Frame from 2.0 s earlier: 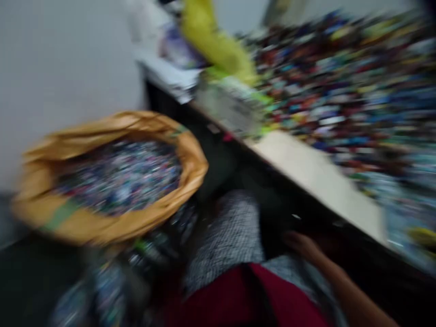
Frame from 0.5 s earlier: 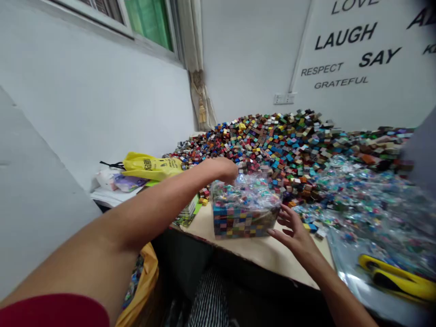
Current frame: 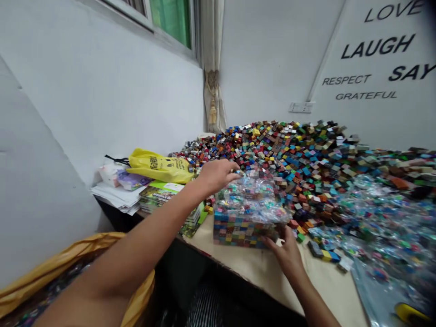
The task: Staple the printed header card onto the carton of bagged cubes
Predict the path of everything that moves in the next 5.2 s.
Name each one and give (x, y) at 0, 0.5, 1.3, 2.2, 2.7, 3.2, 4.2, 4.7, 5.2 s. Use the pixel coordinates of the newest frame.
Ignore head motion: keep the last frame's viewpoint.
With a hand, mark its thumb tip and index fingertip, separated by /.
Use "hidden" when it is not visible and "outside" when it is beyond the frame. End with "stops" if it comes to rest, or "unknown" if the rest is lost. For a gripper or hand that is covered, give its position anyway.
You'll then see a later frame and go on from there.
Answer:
clear bag of colourful cubes: (249, 224) (252, 231) (306, 258) (299, 264) (304, 259) (305, 262) (304, 261) (307, 261) (308, 260)
clear bag of patterned cubes: (249, 189) (241, 196) stops
left hand: (235, 177)/(235, 171) (229, 233)/(222, 217) (285, 250)/(273, 227) (290, 262)/(275, 223) (292, 245)/(277, 225) (290, 242)/(279, 230) (295, 248)/(297, 240) (297, 237)/(291, 239) (298, 235)/(291, 239)
right hand: (263, 235)/(274, 224) (268, 239)/(271, 228) (343, 266)/(345, 243) unknown

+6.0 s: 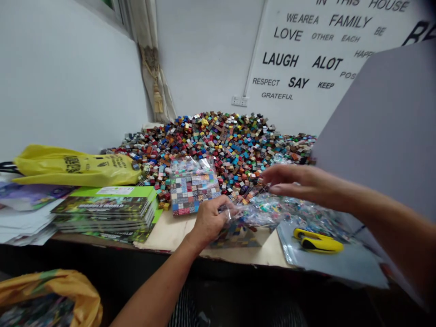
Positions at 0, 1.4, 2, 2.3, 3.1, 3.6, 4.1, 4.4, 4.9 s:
clear bag of colourful cubes: (249, 225) (254, 230) (251, 231) (254, 231) (259, 231) (251, 231) (250, 233) (248, 231) (252, 230)
left hand: (237, 210)/(233, 214) (251, 223)/(250, 213) (253, 214)/(254, 213) unknown
right hand: (270, 193)/(260, 186) (265, 211)/(259, 210) (266, 213)/(258, 211) unknown

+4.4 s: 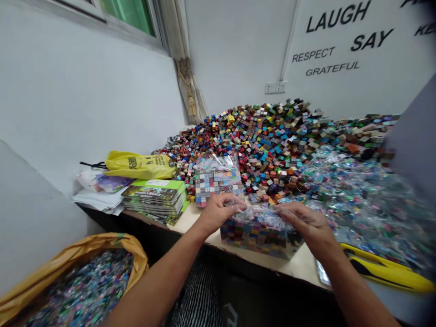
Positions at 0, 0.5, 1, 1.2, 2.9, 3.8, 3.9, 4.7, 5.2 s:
clear bag of colourful cubes: (259, 230) (264, 230) (273, 234) (273, 233) (273, 226) stops
yellow stapler: (385, 269) (385, 269) (385, 269) (385, 269) hidden (390, 258) (384, 261) (361, 253) (361, 258)
left hand: (244, 206)/(243, 206) (260, 210)/(261, 213) (262, 215)/(266, 215) (263, 218)/(267, 218) (262, 206)/(263, 209) (262, 203)/(260, 207) stops

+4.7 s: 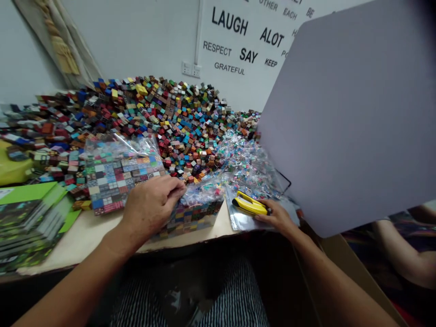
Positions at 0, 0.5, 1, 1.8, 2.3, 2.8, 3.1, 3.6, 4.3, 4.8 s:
clear bag of colourful cubes: (192, 209) (193, 210) (192, 211) (191, 209) (192, 207) (193, 209) (191, 214) (184, 220) (187, 216) (188, 217)
yellow stapler: (251, 204) (251, 208) (255, 207) (249, 197) (243, 193) (269, 194) (210, 169) (170, 188) (222, 184) (222, 203)
left hand: (183, 189)/(181, 193) (184, 189)/(181, 193) (182, 190)/(181, 194) (182, 190)/(180, 195) (182, 191)/(182, 196) (182, 192)/(182, 196) (182, 194)/(182, 197) stops
right hand: (257, 215)/(256, 202) (258, 217)/(255, 204) (265, 219)/(263, 205) (250, 202)/(251, 191) (239, 195)/(248, 187) (288, 177)/(271, 180) (209, 165)/(207, 142) (158, 194)/(178, 162) (219, 179)/(224, 161) (204, 209)/(223, 176)

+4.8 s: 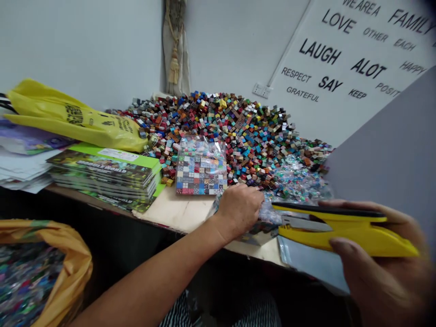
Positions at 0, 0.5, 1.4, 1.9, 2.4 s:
clear bag of colourful cubes: (261, 224) (257, 232) (249, 231) (252, 233) (254, 234)
yellow stapler: (341, 229) (296, 208) (281, 195) (283, 195) (286, 195)
left hand: (258, 202)/(256, 206) (258, 204)/(257, 206) (261, 211)/(262, 195) (275, 222)/(260, 200) (278, 219)/(261, 198)
right hand: (328, 228)/(347, 205) (279, 208)/(302, 191) (272, 183)/(284, 187) (270, 187)/(280, 190) (277, 178)/(281, 186)

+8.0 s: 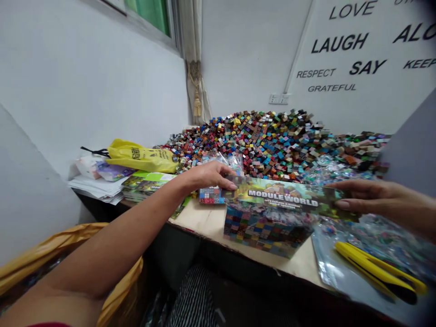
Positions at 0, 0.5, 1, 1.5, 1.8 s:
printed Module World header card: (286, 197) (280, 206) (275, 204) (271, 202) (268, 202)
right hand: (334, 199)/(324, 189) (326, 215)/(321, 206) unknown

